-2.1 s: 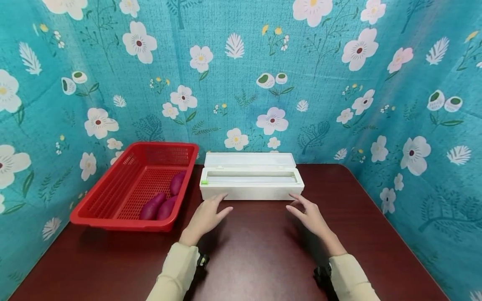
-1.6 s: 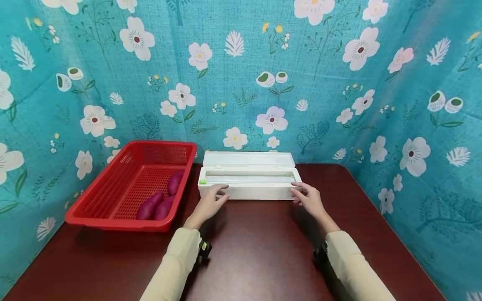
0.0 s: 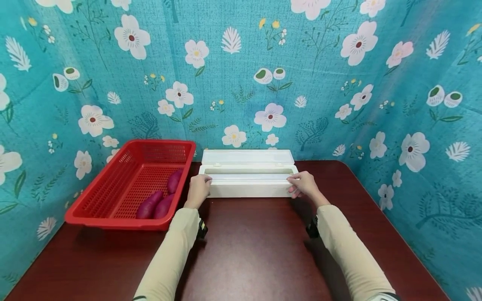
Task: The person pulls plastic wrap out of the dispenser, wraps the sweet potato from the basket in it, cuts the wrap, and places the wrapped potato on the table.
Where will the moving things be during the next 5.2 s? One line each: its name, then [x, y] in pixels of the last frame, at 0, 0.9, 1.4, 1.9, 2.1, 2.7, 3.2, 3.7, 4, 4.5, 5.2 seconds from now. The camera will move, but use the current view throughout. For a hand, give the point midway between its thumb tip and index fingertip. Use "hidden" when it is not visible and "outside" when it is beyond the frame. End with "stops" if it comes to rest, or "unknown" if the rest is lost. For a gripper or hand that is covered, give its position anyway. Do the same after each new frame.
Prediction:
clear plastic wrap sheet: [249, 178] [249, 178] [249, 178] [248, 177] [248, 177] [249, 175] [248, 174] [249, 172] [249, 169] [250, 165] [250, 158]
left hand: [215, 181] [214, 176] [213, 175] [214, 173] [213, 173] [212, 171] [212, 172] [211, 166] [211, 161] [210, 151] [207, 139]
right hand: [293, 180] [294, 178] [292, 175] [292, 174] [292, 174] [294, 169] [296, 167] [297, 161] [300, 159] [302, 150] [304, 136]

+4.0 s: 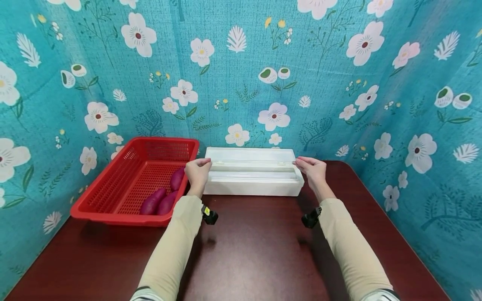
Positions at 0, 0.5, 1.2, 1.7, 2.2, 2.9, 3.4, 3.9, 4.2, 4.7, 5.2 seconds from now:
clear plastic wrap sheet: [252, 168] [253, 163] [253, 157] [254, 153] [254, 150] [256, 149] [257, 152] [260, 165] [260, 178] [260, 206] [259, 225]
left hand: [214, 159] [213, 150] [211, 137] [213, 129] [212, 123] [213, 117] [211, 125] [209, 148] [207, 172] [207, 221] [207, 255]
right hand: [303, 159] [306, 150] [308, 136] [314, 129] [316, 123] [324, 118] [332, 124] [342, 146] [345, 172] [341, 214] [325, 246]

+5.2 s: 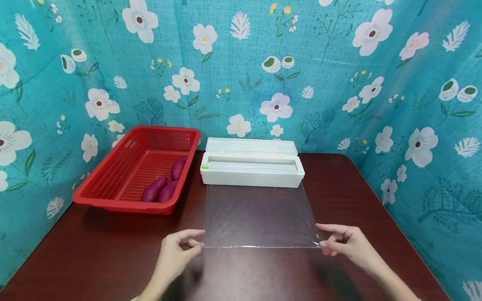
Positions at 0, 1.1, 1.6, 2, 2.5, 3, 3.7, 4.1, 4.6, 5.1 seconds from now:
left hand: [207, 241] [209, 248] [211, 249] [211, 250] [206, 249] [207, 232] [193, 170] [184, 149] [174, 139] [174, 151]
right hand: [324, 235] [306, 249] [303, 249] stops

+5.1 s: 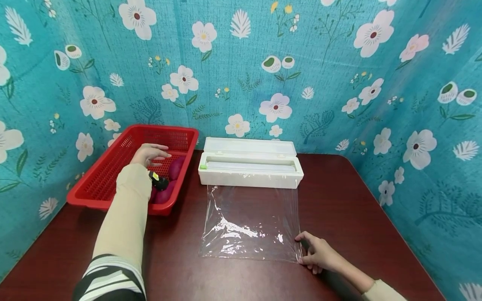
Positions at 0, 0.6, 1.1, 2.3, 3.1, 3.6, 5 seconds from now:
purple sweet potato: [175, 167] [175, 167] [175, 167] [176, 166] [173, 163] [168, 153] [218, 150]
left hand: [172, 151] [174, 156] [176, 161] [180, 166] [173, 159] [167, 151] [214, 149]

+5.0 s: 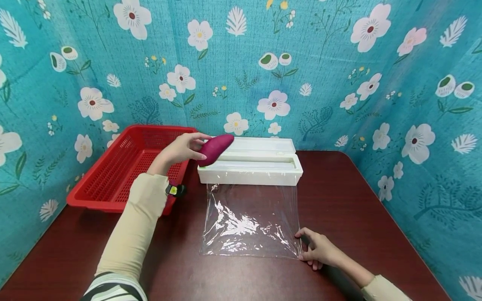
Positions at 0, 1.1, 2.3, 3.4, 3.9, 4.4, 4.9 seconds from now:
purple sweet potato: [215, 149] [250, 208] [252, 226] stops
left hand: [212, 148] [248, 206] [249, 220] [207, 242] [208, 243] [212, 248] [212, 251]

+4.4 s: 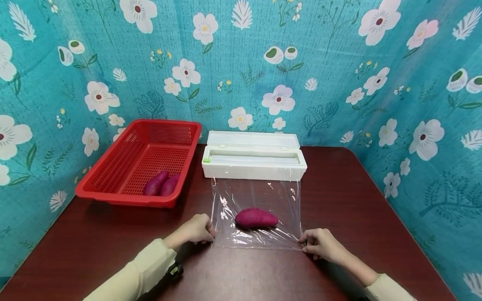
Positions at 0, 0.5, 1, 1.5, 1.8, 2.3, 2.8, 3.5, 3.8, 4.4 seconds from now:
clear plastic wrap sheet: [256, 212] [257, 211] [257, 210] [257, 209] [257, 208] [257, 207] [257, 204] [256, 203] stops
left hand: [216, 241] [215, 243] [214, 243] [217, 240] [219, 235] [221, 228] [219, 226] [219, 217] [219, 215] [223, 215]
right hand: [305, 247] [305, 241] [307, 245] [307, 242] [307, 239] [306, 235] [307, 232] [302, 223] [301, 222] [296, 219]

